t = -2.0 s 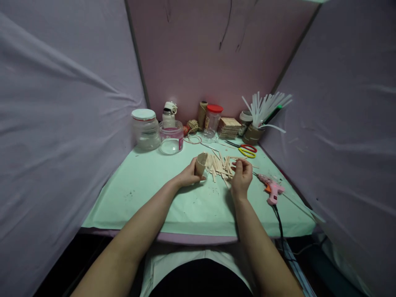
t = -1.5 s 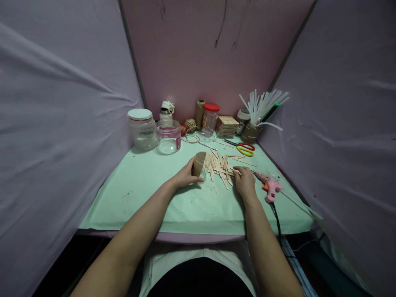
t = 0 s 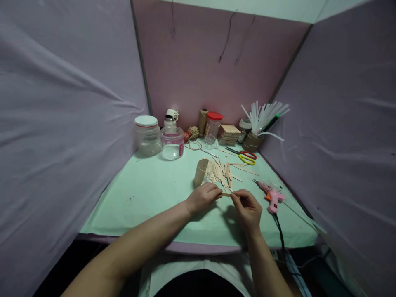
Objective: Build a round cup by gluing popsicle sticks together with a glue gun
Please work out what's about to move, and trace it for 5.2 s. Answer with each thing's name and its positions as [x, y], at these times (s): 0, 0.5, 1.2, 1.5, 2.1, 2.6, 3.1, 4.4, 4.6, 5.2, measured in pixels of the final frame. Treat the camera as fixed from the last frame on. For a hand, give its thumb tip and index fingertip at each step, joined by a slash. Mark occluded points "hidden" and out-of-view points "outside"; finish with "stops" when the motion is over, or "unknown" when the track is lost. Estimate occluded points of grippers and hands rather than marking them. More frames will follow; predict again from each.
pink glue gun: [273, 196] [273, 196] [280, 185] [287, 189] [268, 201] [247, 202] [246, 203] [237, 204] [235, 204] [233, 204]
wooden popsicle stick: [226, 195] [226, 199] [226, 203] [221, 195] [216, 194] [212, 193] [215, 200] [210, 189] stops
left hand: [223, 196]/[222, 195] [221, 197]/[221, 198] [222, 201]/[223, 201] [220, 197]/[222, 197] [217, 200]/[218, 196] [212, 198]/[215, 194] [215, 205]/[216, 201] [210, 195]/[211, 190] stops
right hand: [232, 194]/[233, 196] [272, 190]/[269, 188] [272, 196]/[274, 195] [274, 192]/[263, 191] [256, 208]/[246, 203] [239, 207]/[230, 202] [241, 208]/[232, 204] [237, 214]/[227, 207] [236, 214]/[226, 207] [234, 215]/[226, 210]

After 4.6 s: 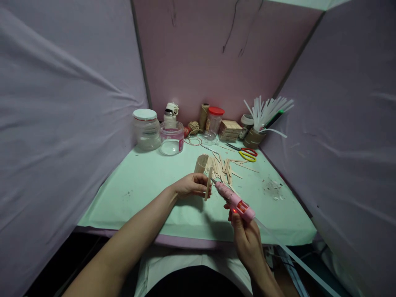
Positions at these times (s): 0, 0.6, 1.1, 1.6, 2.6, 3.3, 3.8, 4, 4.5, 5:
pink glue gun: [235, 201] [233, 201] [234, 201] [232, 202] [231, 207] [230, 210] [231, 211] [231, 212] [268, 187] [265, 190]
wooden popsicle stick: [209, 185] [208, 184] [208, 183] [207, 182] [205, 179] [205, 178] [204, 178] [204, 178] [206, 181] [212, 187]
right hand: [234, 211]/[225, 204] [233, 212]/[224, 207] [234, 212]/[225, 208] [232, 213]/[226, 215] [231, 217]/[225, 218] [232, 219]/[226, 223] [231, 220]/[223, 213] [231, 221]/[222, 213] [268, 183]/[263, 189] [256, 180]/[256, 181]

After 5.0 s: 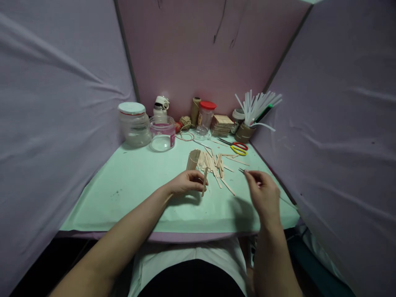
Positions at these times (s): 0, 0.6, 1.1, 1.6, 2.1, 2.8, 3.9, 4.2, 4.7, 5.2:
wooden popsicle stick: [204, 182] [208, 180] [202, 172] [197, 173] [196, 172] [197, 169] [199, 169] hidden hidden hidden
left hand: [206, 190]/[205, 184] [207, 184]/[208, 182] [189, 166]/[197, 159] [188, 169]/[198, 163] [188, 169]/[199, 163] [195, 173]/[199, 164] [196, 170]/[200, 163] [197, 170]/[200, 163] [195, 172]/[199, 164] [190, 174]/[200, 161]
right hand: [246, 174]/[246, 175] [216, 174]/[216, 180] [209, 169]/[205, 170] [201, 171]/[198, 171] [200, 170]/[197, 171] [200, 172]/[196, 165] [201, 169]/[197, 161] [200, 169]/[198, 161] [199, 175]/[203, 166] [197, 177]/[199, 163]

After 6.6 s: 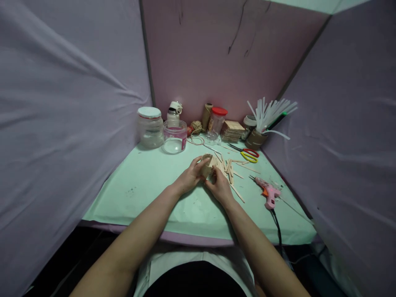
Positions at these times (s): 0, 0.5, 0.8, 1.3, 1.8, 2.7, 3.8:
left hand: [202, 178]/[209, 159] [206, 170]/[197, 153] [207, 169]/[203, 160] [205, 167]/[203, 158] [213, 178]/[208, 158] [213, 178]/[209, 158] [208, 168]/[207, 162]
right hand: [205, 179]/[210, 166] [207, 177]/[211, 165] [206, 178]/[210, 166] [206, 181]/[209, 166] [217, 173]/[215, 168] [217, 171]/[214, 170] [210, 176]/[213, 165]

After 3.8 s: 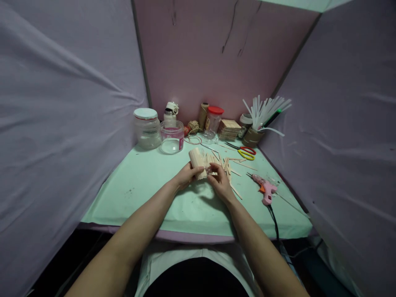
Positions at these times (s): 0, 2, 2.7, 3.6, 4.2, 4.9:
wooden popsicle stick: hidden hidden hidden [220, 191] [216, 192] [217, 199]
left hand: [205, 167]/[204, 161] [201, 179]/[210, 161] [201, 180]/[207, 159] [220, 183]/[221, 189] [219, 191]/[219, 192] [220, 200]/[219, 201]
right hand: [207, 175]/[210, 165] [218, 163]/[216, 156] [221, 172]/[214, 171] [226, 174]/[225, 176] [235, 175]/[231, 177] [262, 193]/[266, 197]

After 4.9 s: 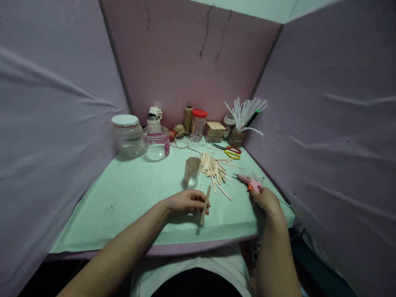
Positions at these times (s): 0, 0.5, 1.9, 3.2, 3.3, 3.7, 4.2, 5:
pink glue gun: [252, 184] [261, 183] [215, 199] [213, 200] [213, 200] [211, 201] stops
wooden popsicle stick: [205, 205] [199, 199] [189, 185] [187, 182] [187, 182] [186, 180] [183, 177] [182, 175]
left hand: [208, 206]/[208, 206] [200, 201]/[202, 201] [191, 187]/[192, 186] [190, 185]/[191, 182] [189, 184]/[191, 182] [189, 183]/[188, 181] [187, 180]/[187, 178] [185, 178]/[186, 176]
right hand: [249, 191]/[253, 195] [255, 188]/[248, 187] [210, 208]/[207, 207] [209, 209]/[206, 212] [209, 210]/[206, 210] [207, 210]/[204, 206] [207, 212]/[202, 206] [209, 214]/[202, 207]

